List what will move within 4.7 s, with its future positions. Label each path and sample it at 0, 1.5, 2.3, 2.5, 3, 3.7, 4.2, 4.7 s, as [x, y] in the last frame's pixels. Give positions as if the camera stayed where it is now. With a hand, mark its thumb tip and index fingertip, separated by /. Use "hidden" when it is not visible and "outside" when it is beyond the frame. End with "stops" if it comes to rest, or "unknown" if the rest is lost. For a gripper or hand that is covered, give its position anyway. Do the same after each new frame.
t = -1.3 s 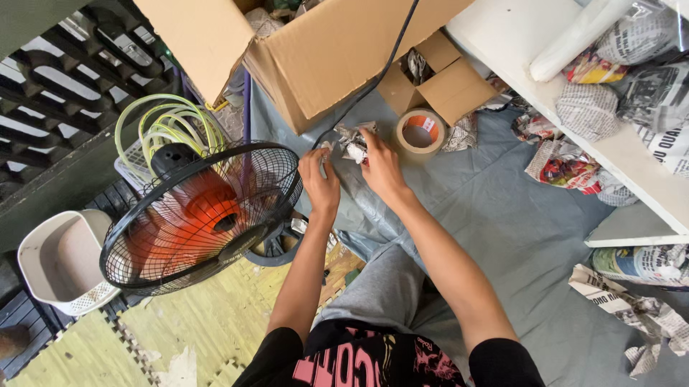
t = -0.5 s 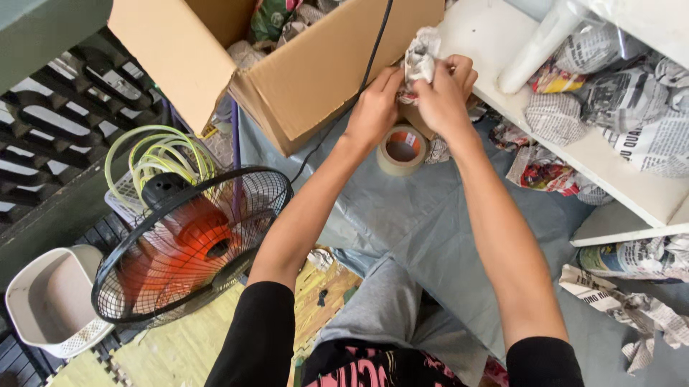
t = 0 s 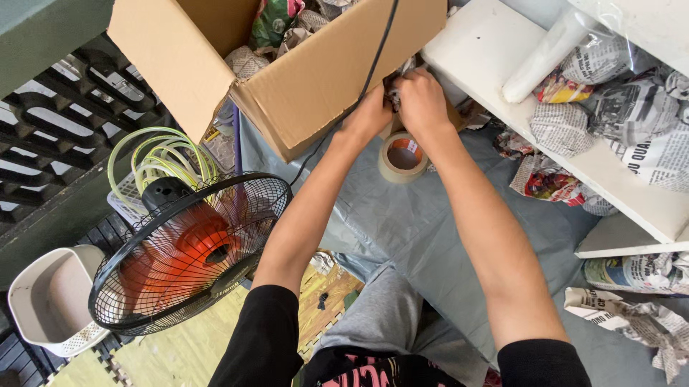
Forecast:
small cardboard box: [422, 105] [399, 102] [403, 99] [403, 99] [403, 99] [409, 102] [400, 117] [494, 330]
crumpled black and white newspaper strip: [630, 320] [630, 320] [630, 320] [584, 296] [452, 223] [386, 101] [486, 308] [486, 308]
left hand: [388, 99]/[386, 79] [379, 95]/[365, 101] [492, 296]/[502, 290] [484, 307]/[518, 281] [429, 225]/[439, 217] [379, 138]/[378, 97] [380, 138]/[376, 125] [439, 309]/[450, 303]
right hand: [406, 95]/[397, 86] [387, 172]/[398, 141] [577, 298]/[611, 298] [511, 305]/[518, 303] [446, 235]/[454, 223] [382, 113]/[387, 108] [390, 208]/[397, 193] [501, 293]/[496, 275]

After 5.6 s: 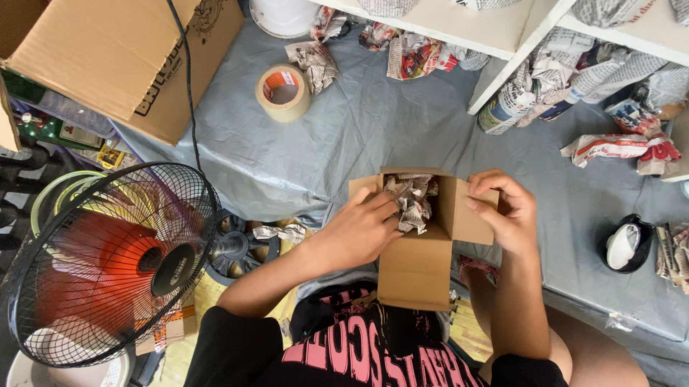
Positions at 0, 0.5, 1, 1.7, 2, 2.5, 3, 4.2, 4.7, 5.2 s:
small cardboard box: [417, 224] [416, 209] [417, 204] [424, 193] [410, 173] [409, 158] [399, 166] [373, 101] stops
crumpled white and red newspaper wad: hidden hidden hidden hidden [404, 140] [477, 133] [478, 142] [461, 193] [445, 213] [437, 209]
crumpled black and white newspaper strip: [411, 201] [420, 190] [399, 173] [368, 97] stops
left hand: [397, 238]/[389, 228] [394, 198]/[396, 198] [388, 205]/[387, 205] [414, 238]/[405, 183] [377, 191]/[397, 172] [379, 184]/[393, 166] [371, 189]/[384, 170] [343, 130]/[361, 80] [398, 219]/[397, 209] [428, 220]/[426, 183]
right hand: [468, 205]/[478, 195] [465, 197]/[452, 180] [432, 200]/[419, 192] [427, 175]/[417, 167] [438, 179]/[433, 158] [496, 142]/[508, 134] [463, 155]/[491, 133] [457, 203]/[462, 197] [450, 213]/[464, 222] [452, 216]/[455, 209]

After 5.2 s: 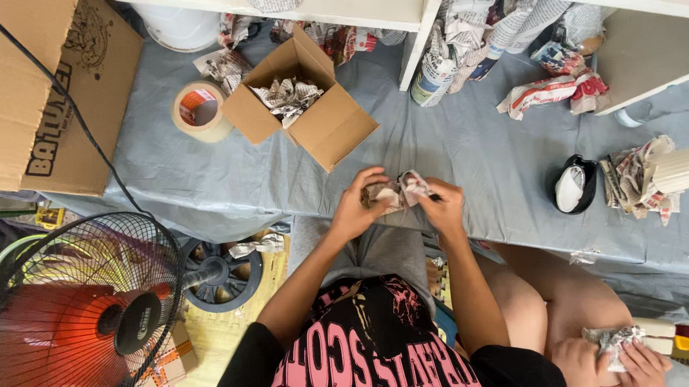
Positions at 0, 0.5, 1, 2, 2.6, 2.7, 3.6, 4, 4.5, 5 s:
small cardboard box: [299, 101] [299, 101] [299, 101] [337, 164] [335, 168] [334, 166] [333, 167] [334, 166] [340, 169] [340, 169]
crumpled white and red newspaper wad: [396, 192] [387, 194] [368, 104] [314, 154] hidden hidden hidden hidden hidden hidden
crumpled red and yellow printed newspaper: [347, 41] [347, 41] [347, 41] [347, 41] [344, 49] [341, 59] [325, 137] [331, 134] [345, 146] [345, 146]
crumpled newspaper with red and dark print: [282, 35] [282, 35] [282, 35] [282, 35] [282, 35] [282, 35] [282, 35] [282, 35] [282, 35] [306, 46]
left hand: [393, 202]/[383, 166] [381, 195]/[377, 178] [311, 179]/[307, 174] [303, 140]/[308, 125] [326, 175]/[342, 168] [327, 174]/[340, 169] [325, 167]/[334, 161] [331, 162]/[335, 153] [358, 182]/[353, 176] [361, 183]/[349, 180]
right hand: [417, 191]/[418, 184] [401, 202]/[400, 186] [394, 126]/[393, 120] [333, 149]/[333, 136] [345, 60]/[349, 48] [354, 66]/[360, 59] [349, 156]/[348, 155] [361, 158]/[360, 160] [342, 102]/[294, 61] [332, 54]/[309, 31]

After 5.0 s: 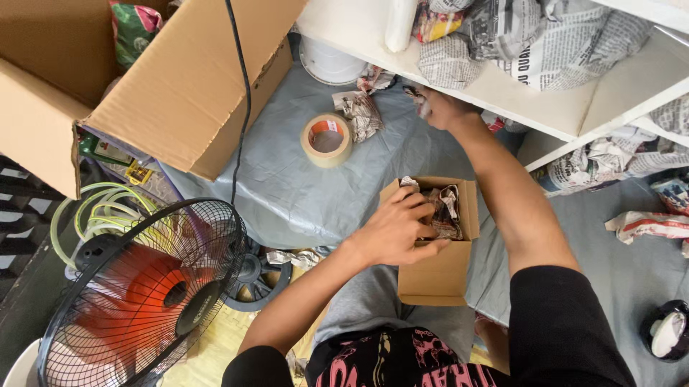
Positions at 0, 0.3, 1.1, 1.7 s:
small cardboard box: [433, 230] [432, 228] [420, 235] [423, 218]
crumpled newspaper with red and dark print: [420, 102] [423, 120] [430, 207] [413, 205]
left hand: [442, 247]/[427, 239] [440, 240]/[427, 234] [422, 223]/[423, 192] [425, 215]/[413, 200]
right hand: [431, 112]/[417, 86] [433, 126]/[422, 121] [449, 189]/[440, 179] [417, 193]/[420, 185]

